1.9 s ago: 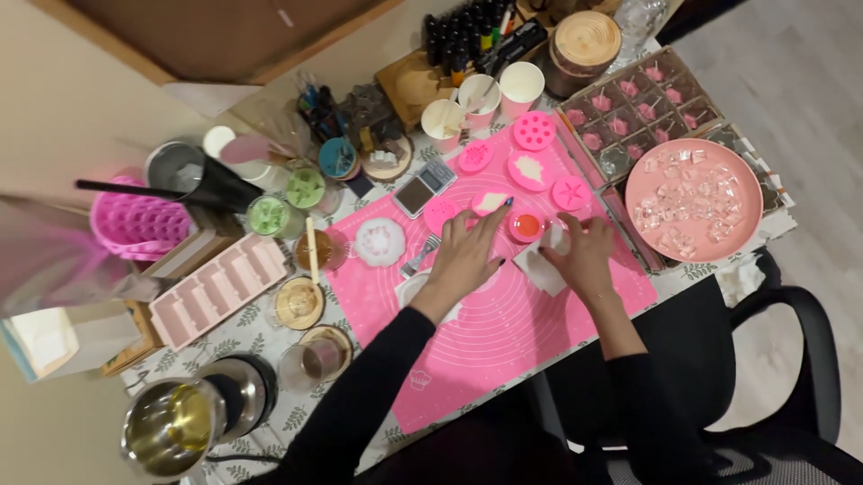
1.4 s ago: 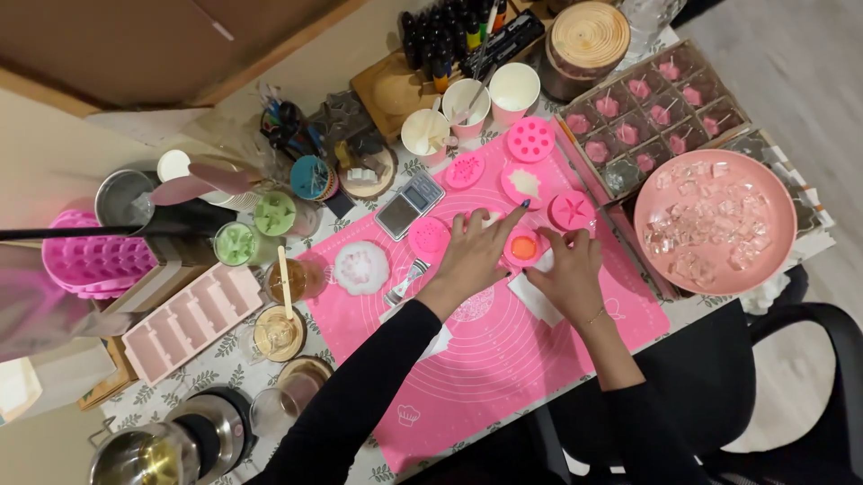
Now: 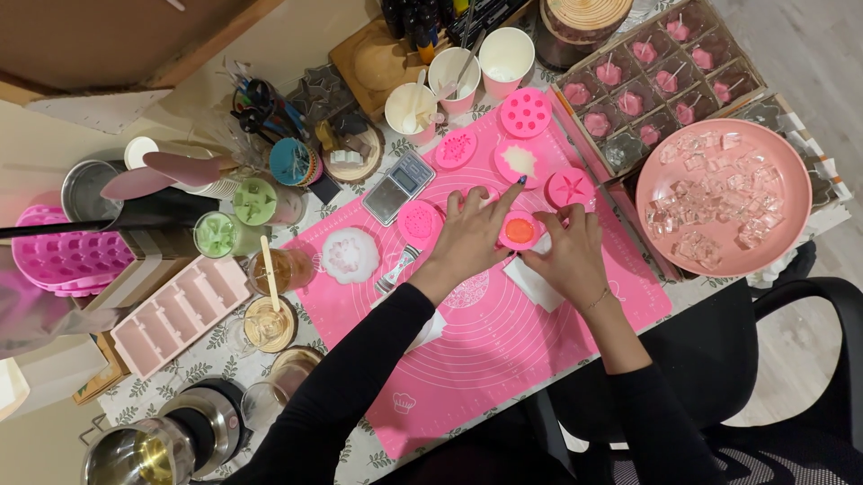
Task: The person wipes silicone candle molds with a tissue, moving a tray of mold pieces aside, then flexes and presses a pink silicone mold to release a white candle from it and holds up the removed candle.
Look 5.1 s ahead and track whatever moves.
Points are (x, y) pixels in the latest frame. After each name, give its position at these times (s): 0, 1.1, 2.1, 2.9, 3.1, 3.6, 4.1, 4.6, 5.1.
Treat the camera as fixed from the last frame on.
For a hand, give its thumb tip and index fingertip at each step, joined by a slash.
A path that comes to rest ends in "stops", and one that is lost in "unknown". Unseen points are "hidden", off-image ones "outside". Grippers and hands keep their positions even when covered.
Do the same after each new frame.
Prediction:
round pink mold with orange wax: (519, 232) (538, 256) (565, 277) (566, 280) (566, 280) (598, 287) (604, 293) (597, 280) (597, 280)
folded square white tissue: (535, 279) (535, 279) (566, 288) (554, 280) (556, 283) (589, 290) (596, 297) (595, 287) (595, 287)
left hand: (510, 252)/(518, 180) (529, 280)/(541, 215) (545, 306)/(547, 264) (526, 317)/(509, 276) (523, 313)/(506, 281) (558, 321)/(541, 287) (571, 345)/(570, 304) (529, 387)/(509, 337) outside
right hand: (527, 255)/(537, 214) (548, 283)/(560, 245) (594, 306)/(610, 280) (596, 290)/(601, 287) (600, 292)/(604, 293) (634, 306)/(638, 304) (644, 312)/(644, 304) (571, 333)/(577, 316) (181, 448)/(182, 425)

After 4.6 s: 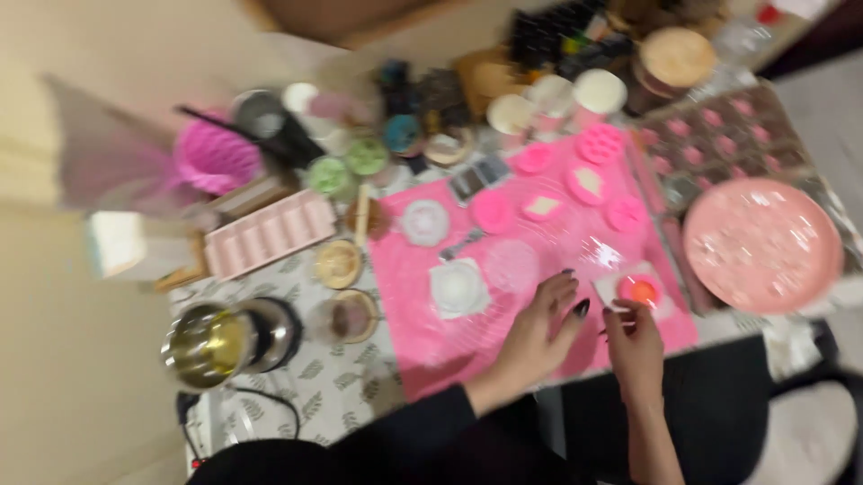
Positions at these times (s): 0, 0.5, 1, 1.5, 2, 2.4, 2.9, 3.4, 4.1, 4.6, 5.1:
white tissue: hidden hidden (46, 245) outside (47, 359) (423, 302) (541, 285) (585, 254) (593, 228) (584, 223) (566, 213)
left hand: (583, 314)/(569, 277) outside outside outside (76, 366)/(91, 338) (421, 339)/(416, 309) (542, 295)/(507, 236) (569, 267)/(567, 210) (544, 290)/(532, 251) (531, 307)/(520, 267) (527, 308)/(519, 269)
right hand: (609, 313)/(615, 303) (257, 314)/(261, 298) (98, 281)/(81, 255) outside (209, 356)/(188, 358) (459, 336)/(443, 328) (543, 306)/(542, 292) (585, 276)/(575, 268) (594, 237)/(600, 225) (584, 235)/(589, 223) (570, 223)/(566, 211)

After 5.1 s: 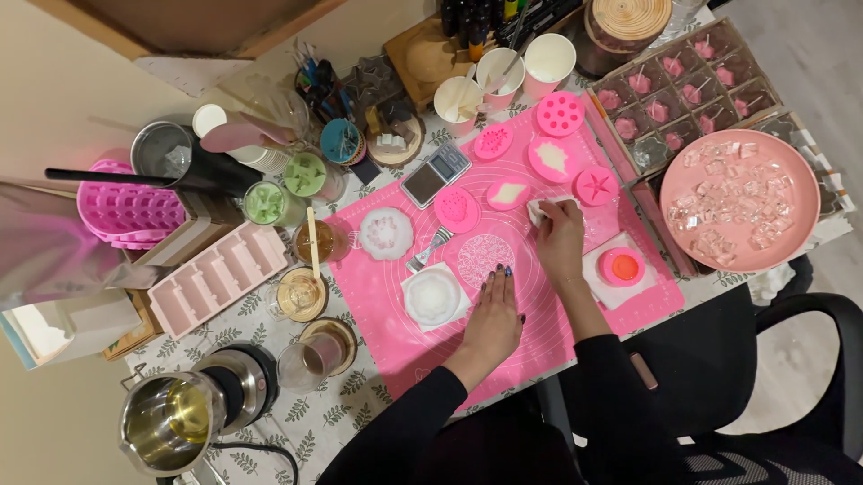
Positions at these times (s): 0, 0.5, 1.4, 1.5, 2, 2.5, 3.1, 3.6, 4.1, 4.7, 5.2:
small oval pink mold with white wax: (507, 194) (507, 194) (507, 194) (507, 194) (507, 194) (504, 195) (500, 197) (479, 217) (461, 228) (504, 221) (536, 195)
white tissue: (542, 210) (552, 258) (525, 275) (529, 274) (544, 199) (536, 202) (521, 203) (505, 221) (517, 233) (636, 277) outside
left hand: (518, 315)/(503, 275) (526, 311)/(519, 272) (513, 318)/(518, 278) (512, 319)/(521, 281) (522, 264)/(498, 224) (497, 203)/(519, 151) (497, 231)/(514, 136) (479, 250)/(485, 160) (459, 262)/(462, 174) (505, 250)/(525, 167) (552, 221)/(560, 141)
right hand: (548, 218)/(541, 206) (573, 259)/(555, 245) (521, 305)/(528, 266) (521, 300)/(530, 265) (549, 212)/(549, 195) (545, 216)/(540, 199) (529, 214)/(517, 195) (523, 231)/(496, 220) (531, 240)/(512, 238) (648, 293)/(639, 264) outside

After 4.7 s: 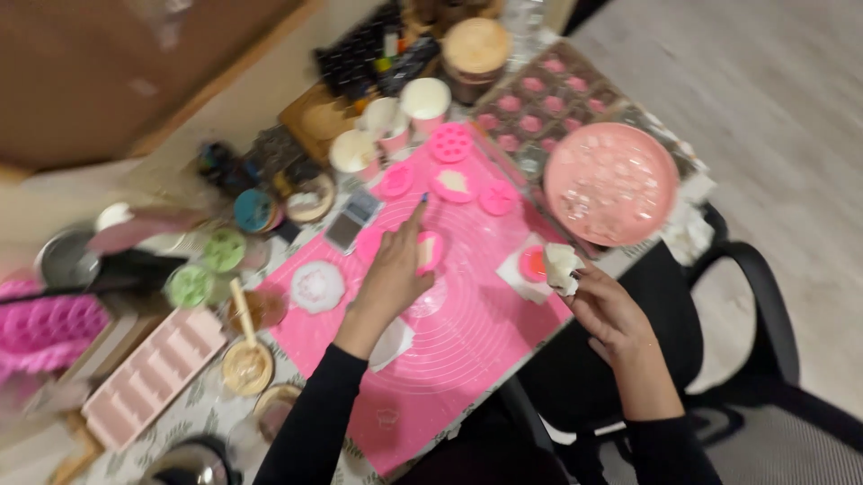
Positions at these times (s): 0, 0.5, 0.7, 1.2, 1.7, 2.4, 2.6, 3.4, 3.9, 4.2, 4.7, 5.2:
small oval pink mold with white wax: (426, 252) (450, 221) (436, 230) (432, 218) (470, 227) (454, 239) (454, 239) (454, 239) (454, 239) (454, 239) (454, 239) (459, 223)
white tissue: (561, 268) (762, 237) (814, 214) hidden hidden hidden hidden hidden hidden hidden hidden hidden
white tissue: hidden hidden hidden hidden hidden hidden hidden outside (393, 333) (469, 317) (500, 226) (482, 232)
left hand: (432, 278)/(422, 200) (468, 240)/(448, 170) (486, 224)/(461, 161) (506, 216)/(487, 146) (476, 240)/(475, 188) (333, 438)/(269, 407) outside outside (359, 443)/(320, 386) (481, 321)/(477, 306) (465, 257)/(440, 221) (461, 240)/(441, 200)
right hand: (574, 279)/(560, 256) (767, 256)/(777, 248) (810, 219)/(820, 214) (810, 237)/(813, 232) (689, 227)/(706, 203) (414, 328)/(406, 306) (293, 439)/(275, 419) outside (429, 343)/(415, 331) (490, 352)/(491, 282) (510, 248)/(500, 235) (489, 268)/(476, 238)

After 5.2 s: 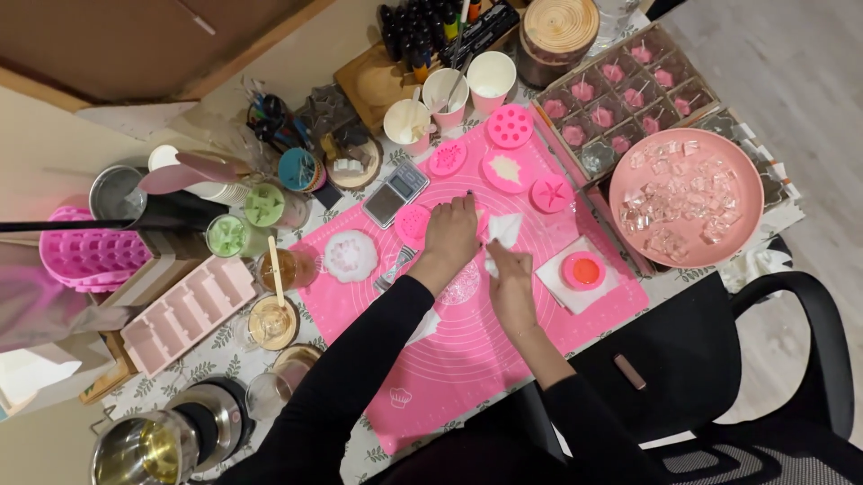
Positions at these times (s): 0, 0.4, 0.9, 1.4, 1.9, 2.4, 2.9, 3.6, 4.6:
small oval pink mold with white wax: (479, 222) (477, 216) (474, 207) (473, 204) (476, 203) (482, 200) (483, 205) hidden (480, 178)
white tissue: (500, 238) (524, 246) (498, 230) (494, 268) (484, 236) (489, 226) (551, 233) (485, 293) outside
left hand: (477, 241)/(465, 195) (476, 237)/(467, 195) (473, 231)/(466, 185) (473, 228)/(466, 180) (471, 225)/(468, 180) (475, 224)/(473, 181) (471, 221)/(474, 185) (492, 232)/(488, 187) outside
right hand: (499, 276)/(492, 244) (528, 278)/(517, 253) (500, 263)/(496, 237) (517, 296)/(502, 281) (501, 272)/(489, 245) (502, 266)/(491, 238) (523, 264)/(538, 238) (497, 304)/(485, 279) outside

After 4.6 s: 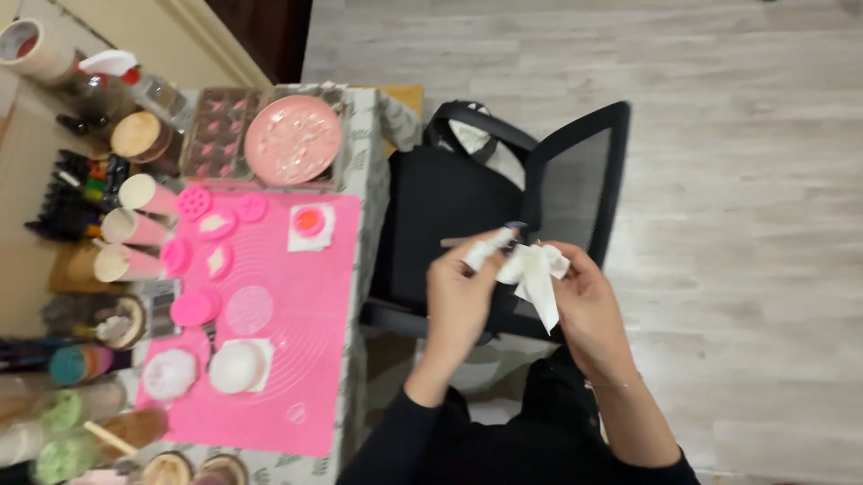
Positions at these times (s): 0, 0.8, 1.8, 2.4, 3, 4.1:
white tissue: (531, 271) (726, 69) (480, 156) (480, 175) (485, 157) (481, 152)
left hand: (499, 252)/(508, 231) (740, 63)/(730, 32) (485, 153)/(487, 160) (480, 175)/(482, 179) (489, 159)/(492, 162) (500, 166)/(480, 152)
right hand: (546, 269)/(540, 248) (741, 72)/(729, 60) (516, 151)/(514, 152) (491, 197)/(493, 200) (488, 133)/(489, 148) (507, 162)/(483, 154)

